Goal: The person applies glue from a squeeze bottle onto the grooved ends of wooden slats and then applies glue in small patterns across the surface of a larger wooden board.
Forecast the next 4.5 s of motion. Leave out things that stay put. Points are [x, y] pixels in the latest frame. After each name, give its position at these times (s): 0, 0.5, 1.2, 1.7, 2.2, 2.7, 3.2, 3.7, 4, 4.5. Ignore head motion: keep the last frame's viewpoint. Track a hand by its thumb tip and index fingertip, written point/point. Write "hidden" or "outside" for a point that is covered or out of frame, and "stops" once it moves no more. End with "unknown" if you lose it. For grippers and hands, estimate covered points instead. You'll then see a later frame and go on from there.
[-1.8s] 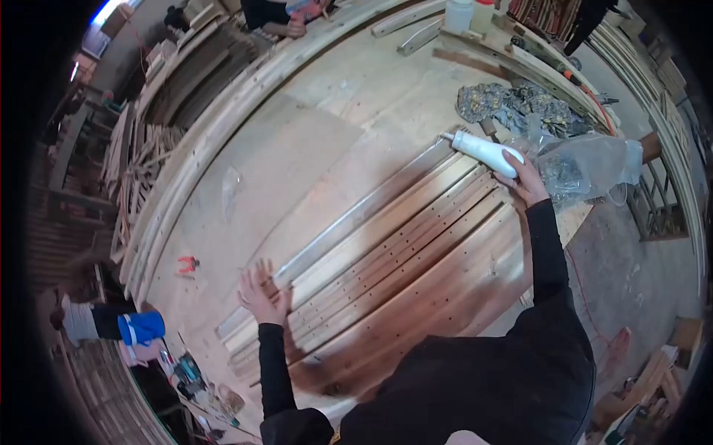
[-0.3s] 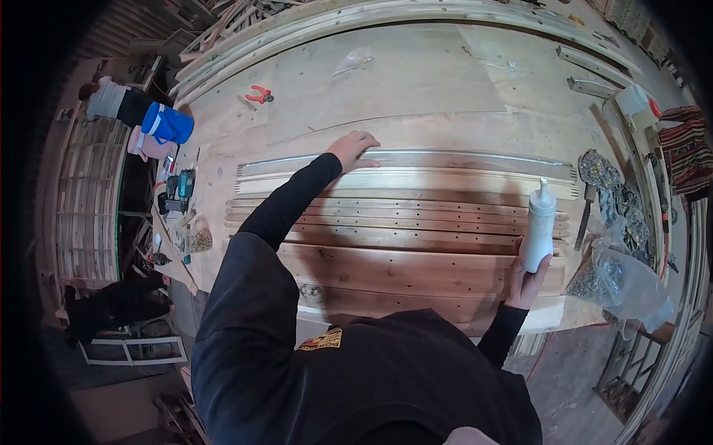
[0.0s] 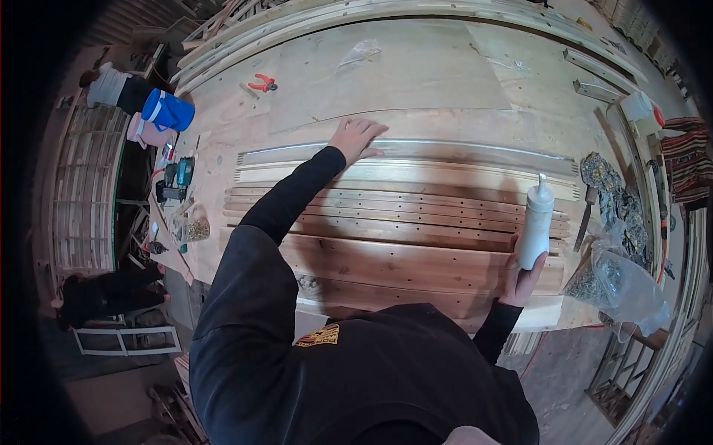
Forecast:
white squeeze glue bottle: [536, 225] [524, 239] [521, 234] [507, 209] [516, 239] [443, 261] [282, 197] [250, 158] stops
long grooved wooden slat with finger-jointed ends: [407, 150] [410, 134] [415, 63] [418, 41] [399, 40] stops
left hand: [381, 153]/[385, 127] [367, 149]/[361, 126] [377, 71]/[369, 52] [386, 51]/[376, 29] [293, 187]/[276, 170] [238, 216]/[227, 205] [242, 186]/[232, 176] [231, 187]/[224, 177] unknown
right hand: [546, 254]/[535, 235] [540, 269]/[529, 250] [539, 261]/[532, 243] [531, 232]/[522, 213] [532, 275]/[518, 245] [463, 305]/[447, 261] [285, 212]/[303, 191] [245, 155]/[256, 141] stops

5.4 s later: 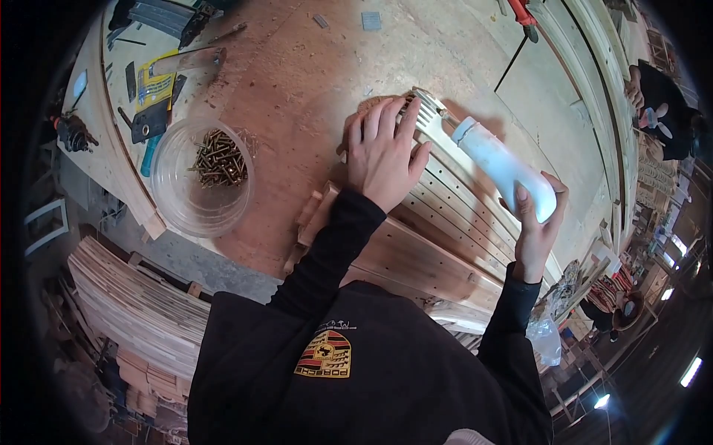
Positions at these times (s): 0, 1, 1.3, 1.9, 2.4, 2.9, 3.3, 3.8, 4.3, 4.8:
white squeeze glue bottle: [502, 167] [505, 171] [505, 170] [509, 174] [514, 186] [519, 194] [525, 203] [531, 212] [536, 219] [541, 227]
right hand: [522, 188]/[542, 178] [517, 193]/[544, 185] [515, 193]/[545, 184] [517, 196]/[550, 189] [520, 208]/[552, 201] [523, 217]/[553, 211] [529, 223]/[555, 219] [536, 231]/[557, 227] [541, 238]/[560, 232] [543, 243]/[564, 238]

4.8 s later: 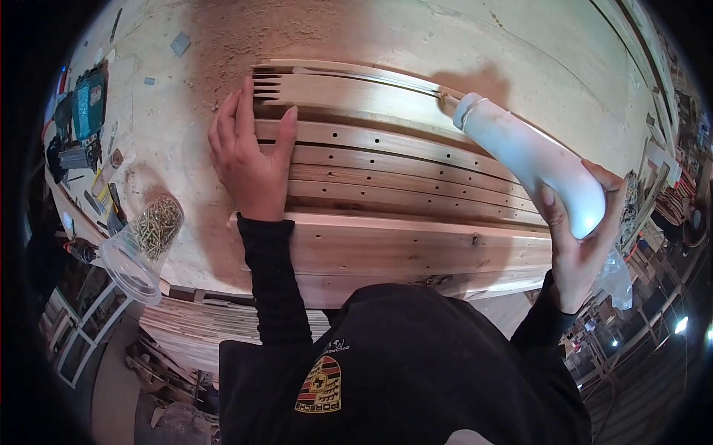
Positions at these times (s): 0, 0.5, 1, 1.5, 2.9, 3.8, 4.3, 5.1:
white squeeze glue bottle: [533, 159] [551, 168] [564, 174] [575, 180] [591, 192] [599, 197] [602, 199] [605, 202]
left hand: [294, 112]/[252, 78] [295, 110]/[252, 78] [296, 110]/[254, 80] [290, 111]/[255, 80] [282, 107]/[253, 77] [274, 106]/[251, 77] stops
right hand: [543, 188]/[584, 168] [563, 198]/[592, 178] [575, 201]/[599, 185] [580, 203]/[606, 191] [595, 211]/[615, 201] [601, 214]/[621, 204] [604, 215]/[622, 206] [608, 218]/[624, 210]

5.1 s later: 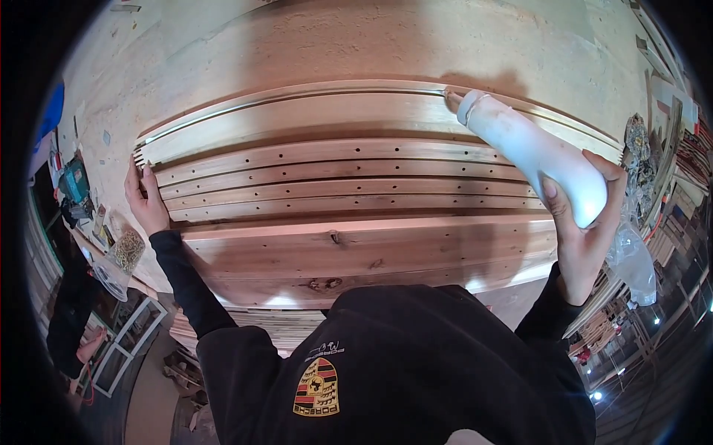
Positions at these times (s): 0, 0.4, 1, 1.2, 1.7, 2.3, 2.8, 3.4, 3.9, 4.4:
white squeeze glue bottle: [536, 151] [544, 154] [559, 158] [562, 160] [571, 163] [581, 166] [591, 168] [601, 170] [609, 173] [615, 176]
right hand: [545, 181]/[585, 159] [553, 183]/[590, 162] [568, 187]/[601, 167] unknown

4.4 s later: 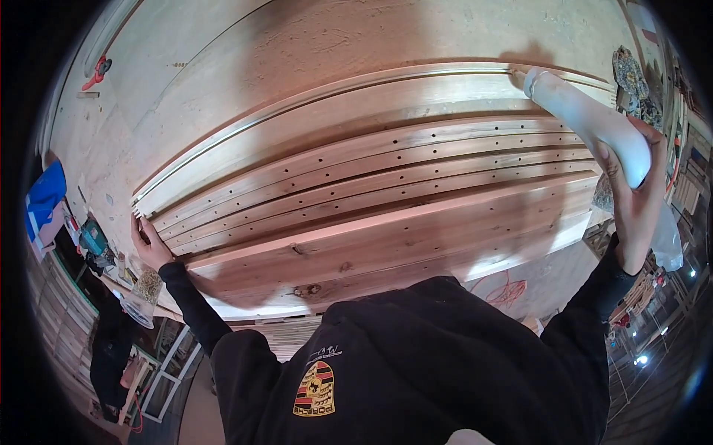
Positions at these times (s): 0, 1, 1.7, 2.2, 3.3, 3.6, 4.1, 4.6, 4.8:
white squeeze glue bottle: [589, 120] [611, 123] [617, 124] [623, 125] [634, 128] [636, 128] [639, 128] stops
right hand: [604, 144]/[629, 122] [622, 143]/[643, 126] [631, 143]/[650, 127] [634, 144]/[652, 128] [642, 146]/[658, 133] [644, 145]/[660, 135] [648, 145]/[661, 137] stops

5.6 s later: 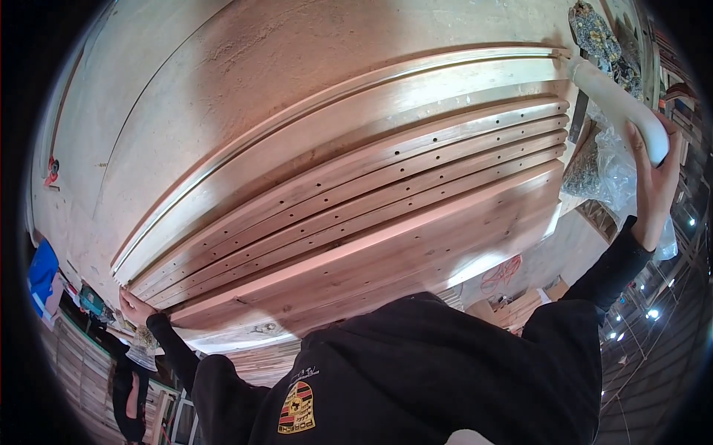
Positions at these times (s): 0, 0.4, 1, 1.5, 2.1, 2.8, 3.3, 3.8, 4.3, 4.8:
white squeeze glue bottle: [621, 105] [622, 105] [624, 107] [624, 109] [622, 114] [624, 109] [622, 108] [616, 110] [608, 114] [588, 114]
right hand: [633, 124]/[651, 112] [633, 126]/[651, 115] [634, 124]/[653, 115] [634, 125]/[653, 119] [629, 129]/[649, 125] [632, 124]/[650, 121] [630, 123]/[649, 116] [624, 126]/[647, 117] [617, 133]/[644, 119] [606, 141]/[630, 114]

